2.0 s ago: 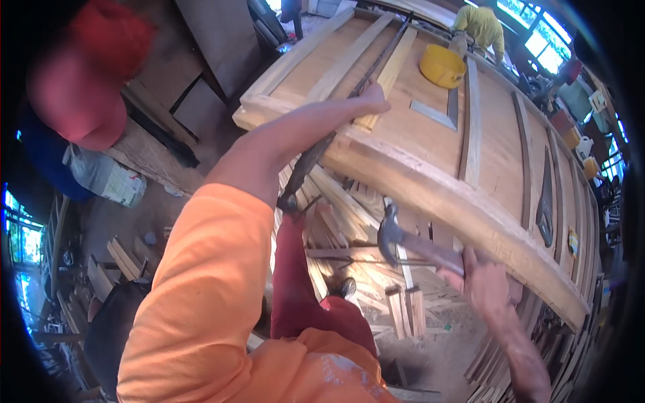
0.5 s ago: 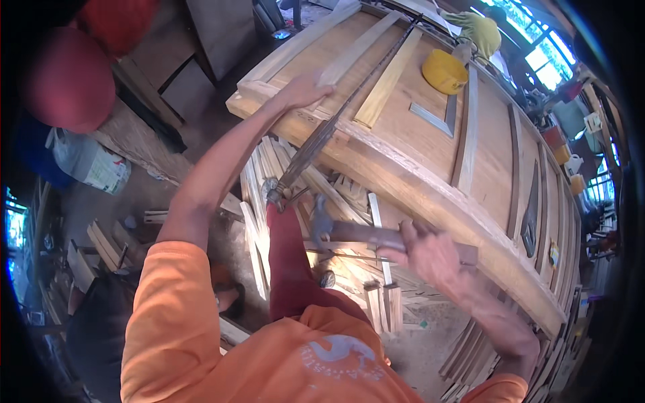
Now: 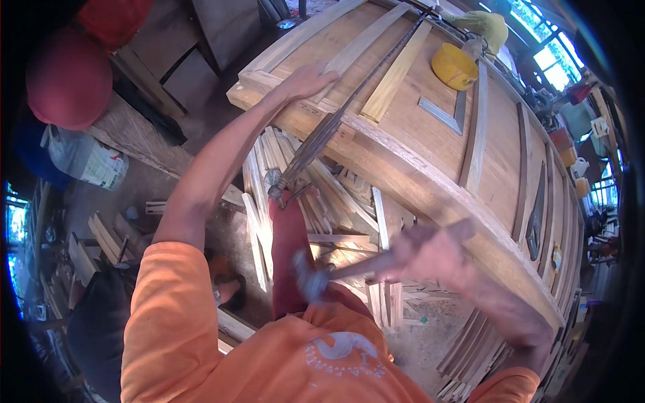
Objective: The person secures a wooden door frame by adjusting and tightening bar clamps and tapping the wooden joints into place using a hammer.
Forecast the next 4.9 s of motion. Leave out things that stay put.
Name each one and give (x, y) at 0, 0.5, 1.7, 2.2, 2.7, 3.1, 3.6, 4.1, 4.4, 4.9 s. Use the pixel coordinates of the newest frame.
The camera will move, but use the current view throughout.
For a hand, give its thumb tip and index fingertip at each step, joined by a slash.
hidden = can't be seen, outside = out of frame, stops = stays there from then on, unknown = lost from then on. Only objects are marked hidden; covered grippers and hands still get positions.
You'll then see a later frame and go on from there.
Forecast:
claw hammer with wooden handle: (375, 264) (505, 170) (491, 168) stops
long metal bar clamp: (340, 113) (340, 113) (352, 97) (355, 98) (354, 97) (357, 97) (352, 99) (351, 99) (356, 100) (370, 90)
left hand: (340, 73)/(329, 63) (337, 66)/(320, 54) (303, 169)/(292, 171) (306, 170)/(298, 172) (307, 170)/(300, 170) (305, 140)/(291, 127) (322, 118)/(311, 130) (327, 143)/(320, 129) (327, 148)/(324, 131) (381, 73)/(358, 63)
right hand: (376, 267)/(402, 230) (498, 174)/(504, 190) (336, 158)/(319, 164) (332, 170)/(336, 168) (342, 164)/(350, 157) (345, 176)/(351, 167) (320, 190)/(324, 184) (325, 180)/(312, 186) (336, 186)/(324, 194) (280, 181)/(311, 175)

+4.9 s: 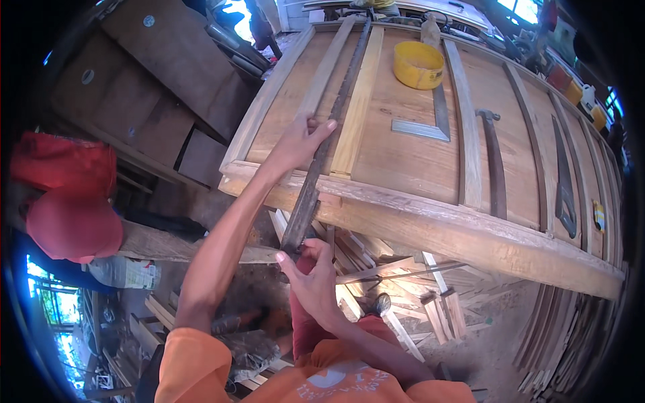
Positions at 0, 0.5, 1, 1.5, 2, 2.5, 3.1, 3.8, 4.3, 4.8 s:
long metal bar clamp: (322, 151) (328, 147) (329, 150) (336, 154) (328, 166) (325, 163) (328, 164) (334, 169) (331, 164) (323, 167)
left hand: (334, 123)/(316, 116) (340, 109)/(337, 118) (351, 98)/(346, 107) (352, 104)/(348, 112) (297, 211)/(293, 194) (309, 213)/(312, 198) (303, 197)/(306, 189) (308, 192)/(308, 187) (329, 211)/(316, 186) (319, 206)/(320, 191)
right hand: (276, 262)/(307, 244) (273, 249)/(286, 249) (274, 239)/(283, 235) (283, 251)/(293, 247) (284, 246)/(291, 241) (276, 242)/(285, 243) (282, 240)/(289, 243) (295, 238)/(302, 243) (283, 252)/(317, 232) (338, 253)/(327, 253)

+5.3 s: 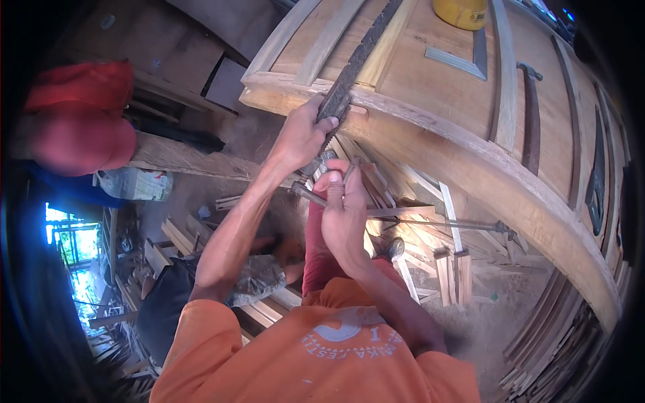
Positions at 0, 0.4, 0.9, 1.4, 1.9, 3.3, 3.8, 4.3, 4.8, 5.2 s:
long metal bar clamp: (345, 81) (347, 70) (360, 50) (354, 55) (356, 58) (358, 63) (356, 57) (357, 56) (351, 64) (349, 68)
left hand: (334, 117)/(334, 103) (331, 112)/(335, 98) (365, 72)/(357, 86) (374, 60)/(374, 62) (355, 60)/(364, 61) (361, 68)/(366, 69) (366, 65)/(370, 64) (364, 61)/(370, 62) (365, 61)/(369, 61) (371, 59)/(372, 62)
right hand: (335, 169)/(328, 166) (288, 178)/(312, 143) (271, 170)/(305, 126) (270, 183)/(305, 130) (275, 240)/(271, 229) (312, 203)/(316, 199) (301, 194)/(315, 160) (247, 204)/(261, 152) (271, 216)/(275, 176) (338, 234)/(328, 194)

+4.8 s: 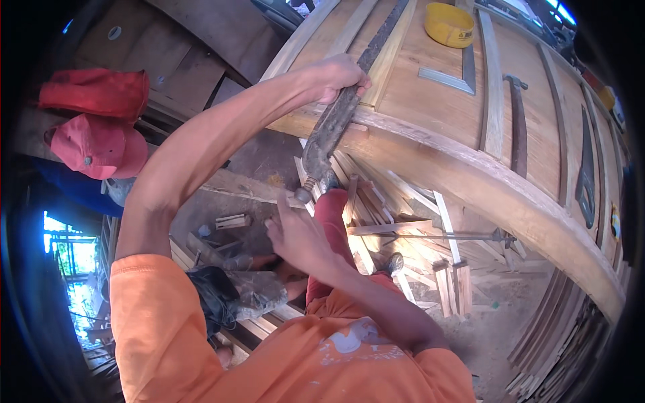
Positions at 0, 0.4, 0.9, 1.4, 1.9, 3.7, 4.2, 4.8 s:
long metal bar clamp: (353, 86) (352, 90) (355, 88) (354, 85) (350, 90) (355, 97) (355, 104) (357, 107)
small wooden block: (357, 127) (357, 127) (357, 127) (357, 127) (357, 127) (359, 130) (364, 132) (374, 127)
left hand: (364, 82)/(368, 83) (370, 81)/(371, 84) (371, 84)/(372, 84) (370, 81)/(367, 85) (363, 84)/(364, 90) (359, 97)/(362, 95) (314, 107)/(318, 105) (331, 179)/(331, 161)
right hand: (279, 227)/(283, 190) (345, 240)/(334, 204) (378, 192)/(333, 186) (365, 205)/(324, 209) (382, 214)/(344, 222) (359, 135)/(365, 123) (361, 133)/(368, 126) (365, 132)/(371, 125)

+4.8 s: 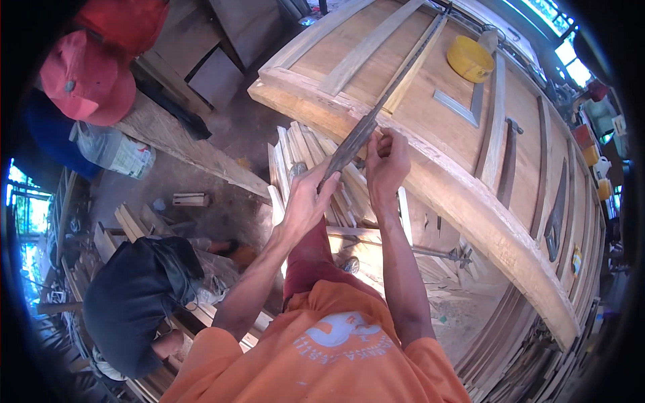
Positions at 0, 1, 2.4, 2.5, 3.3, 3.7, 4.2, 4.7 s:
small wooden block: (378, 132) (361, 122) stops
left hand: (336, 174)/(337, 156) (342, 175)/(341, 159) (282, 175)/(302, 175) (283, 172)/(295, 164) (301, 181)/(315, 177) (361, 223)/(362, 196) (286, 176)/(303, 169) (294, 165)/(297, 157)
right hand: (374, 135)/(383, 129) (290, 215)/(298, 198) (368, 184)/(365, 172) (386, 175)/(377, 169) (351, 165)/(362, 132) (410, 150)/(394, 144) (396, 178)/(385, 176) (365, 147)/(386, 126)

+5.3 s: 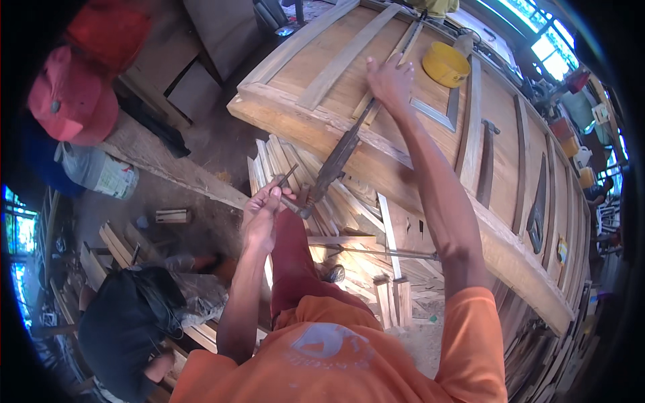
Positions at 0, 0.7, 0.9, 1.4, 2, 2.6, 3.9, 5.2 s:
left hand: (278, 187)/(284, 180) (336, 249)/(337, 221) (335, 252)/(330, 233) (310, 197)/(320, 207) (289, 185)/(298, 195) (331, 187)/(331, 196) (309, 187)/(312, 193) (289, 177)/(310, 172)
right hand: (372, 58)/(403, 54) (366, 81)/(397, 66) (366, 81)/(397, 66) (368, 78)/(395, 65) (372, 79)/(396, 66) (360, 79)/(393, 63) (364, 82)/(390, 71) (291, 187)/(292, 161)

